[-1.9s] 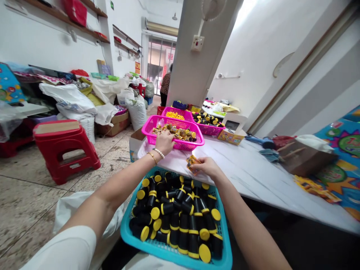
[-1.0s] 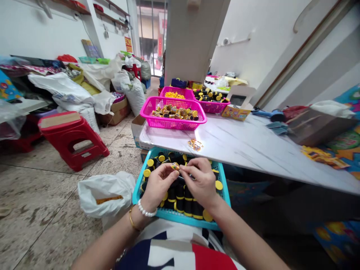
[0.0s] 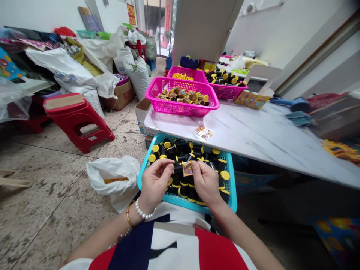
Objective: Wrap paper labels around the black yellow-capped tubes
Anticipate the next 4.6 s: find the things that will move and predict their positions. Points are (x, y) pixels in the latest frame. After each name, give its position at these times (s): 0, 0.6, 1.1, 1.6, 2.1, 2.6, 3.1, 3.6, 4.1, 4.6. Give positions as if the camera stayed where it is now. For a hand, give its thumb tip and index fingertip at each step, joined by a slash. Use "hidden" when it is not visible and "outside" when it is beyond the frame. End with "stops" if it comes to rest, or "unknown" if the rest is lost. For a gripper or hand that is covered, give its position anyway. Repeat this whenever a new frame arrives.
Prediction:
printed paper label: (188, 169) (180, 167) (184, 171) (182, 167) (188, 172) (195, 175) (195, 176) (200, 175) (192, 178) (190, 175)
black yellow-capped tube: hidden hidden hidden hidden (201, 176) (207, 179) (205, 182) (205, 178) (194, 178) (191, 176)
left hand: (174, 166)/(178, 165) (181, 171)/(181, 171) (182, 168)/(183, 169) (181, 160)/(181, 163) (189, 168)/(188, 166) (195, 173)/(192, 174) (196, 171)/(191, 174) (194, 176)/(190, 162) (201, 186)/(196, 176) (200, 180)/(197, 171)
right hand: (193, 162)/(195, 176) (182, 169)/(182, 179) (213, 181)/(218, 174) unknown

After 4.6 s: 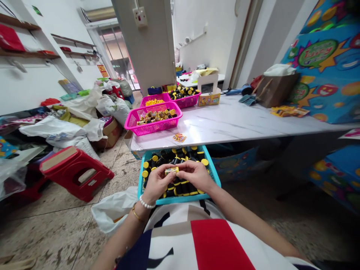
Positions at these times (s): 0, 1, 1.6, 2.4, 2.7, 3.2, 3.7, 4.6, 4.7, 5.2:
printed paper label: (171, 172) (166, 134) hidden hidden hidden hidden hidden hidden hidden hidden
black yellow-capped tube: (172, 172) (166, 134) hidden hidden hidden hidden hidden hidden hidden hidden
printed paper label: hidden hidden hidden (182, 140) (183, 152) (182, 159) (176, 164) stops
left hand: (178, 172)/(177, 167) (163, 151)/(169, 153) (163, 169)/(167, 172) (180, 138)/(182, 139) (179, 152)/(180, 147) (172, 159)/(176, 164) (176, 166)/(177, 167) (176, 164)/(175, 166) stops
right hand: (178, 173)/(176, 167) (167, 134)/(167, 131) (198, 163)/(197, 159) (198, 144)/(195, 147) (183, 152)/(185, 160) (184, 154)/(187, 164) (178, 166)/(178, 173) (188, 161)/(189, 158) (188, 162)/(189, 159) (185, 166)/(188, 160)

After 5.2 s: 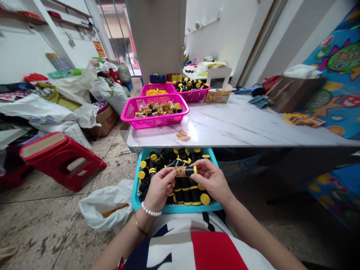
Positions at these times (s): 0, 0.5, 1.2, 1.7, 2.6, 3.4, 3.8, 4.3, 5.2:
printed paper label: (180, 172) (178, 173) (178, 172) (177, 173) (172, 108) hidden hidden hidden hidden
black yellow-capped tube: (189, 171) (179, 173) (179, 172) (178, 172) (172, 108) hidden hidden hidden hidden
printed paper label: hidden hidden hidden hidden hidden hidden (188, 139) (188, 166) (180, 171)
left hand: (178, 171)/(176, 169) (186, 177)/(185, 169) (182, 174)/(181, 168) (182, 173)/(182, 170) (171, 165)/(177, 165) (182, 136)/(183, 136) (186, 136)/(188, 138) (177, 171)/(179, 171) (178, 174)/(178, 175)
right hand: (191, 175)/(194, 168) (188, 178)/(184, 168) (186, 178)/(185, 167) (184, 177)/(184, 169) (175, 110)/(174, 103) (200, 170)/(190, 162) (205, 154)/(200, 150) (189, 164)/(192, 171) (185, 177)/(183, 180)

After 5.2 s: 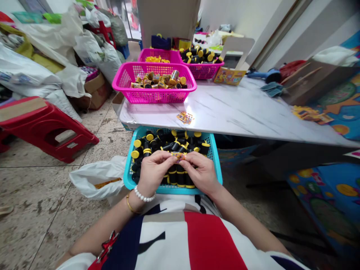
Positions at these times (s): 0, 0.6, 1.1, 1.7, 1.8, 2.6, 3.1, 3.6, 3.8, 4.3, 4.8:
printed paper label: (178, 155) (173, 162) (175, 162) (177, 162) (177, 162) (175, 164) (176, 163) (181, 167) (180, 169) (182, 170) (180, 166)
black yellow-capped tube: hidden (201, 185) (199, 180) (188, 163) (188, 162) (182, 166) (178, 164) (183, 168) stops
left hand: (176, 158)/(175, 159) (173, 160)/(171, 161) (173, 159)/(174, 162) (177, 158)/(177, 162) (176, 158)/(176, 161) (183, 167)/(181, 160) (183, 168)/(182, 161) (181, 162)/(183, 166) (180, 160)/(182, 166) (180, 160)/(181, 169) (180, 156)/(181, 170)
right hand: (183, 162)/(181, 164) (198, 187)/(199, 179) (201, 183)/(199, 175) (188, 167)/(190, 158) (187, 168)/(190, 160) (187, 169)/(183, 156) (183, 171)/(184, 163) (188, 173)/(190, 167) (186, 174)/(185, 167) (187, 174)/(186, 169) (187, 172)/(184, 170)

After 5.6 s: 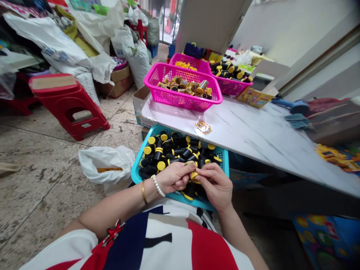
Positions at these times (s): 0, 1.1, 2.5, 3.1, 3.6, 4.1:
printed paper label: hidden (204, 126) (192, 162) (192, 166) (180, 165) (184, 158)
left hand: (197, 162)/(190, 175) (187, 158)/(185, 161) (186, 161)/(188, 163) (185, 165)/(186, 169) (181, 164)/(180, 165) (181, 157)/(180, 161)
right hand: (197, 175)/(196, 170) (206, 127)/(206, 129) (198, 158)/(193, 170) (198, 159)/(192, 173) (183, 167)/(182, 177) (200, 166)/(202, 158)

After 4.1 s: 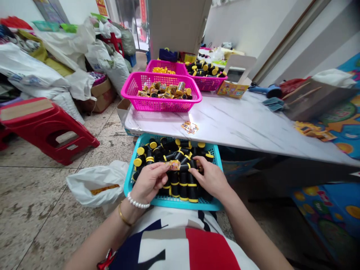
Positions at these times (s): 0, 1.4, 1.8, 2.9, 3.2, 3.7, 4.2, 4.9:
printed paper label: (174, 165) (178, 165) (176, 168) (180, 170) (185, 169) (179, 172) (179, 169) (186, 176)
black yellow-capped tube: hidden (189, 167) (187, 170) (188, 172) (189, 169) (180, 172) (180, 169) (187, 176)
left hand: (170, 164)/(172, 168) (176, 161)/(175, 165) (174, 163)/(175, 167) (177, 164)/(177, 169) (176, 170)/(175, 161) (188, 175)/(188, 171) (184, 172)/(184, 167) (182, 167)/(183, 176)
right hand: (193, 168)/(193, 160) (189, 166)/(184, 160) (186, 172)/(185, 164) (188, 173)/(184, 161) (188, 173)/(189, 166) (187, 178)/(184, 169) (186, 175)/(185, 167) (191, 176)/(189, 170)

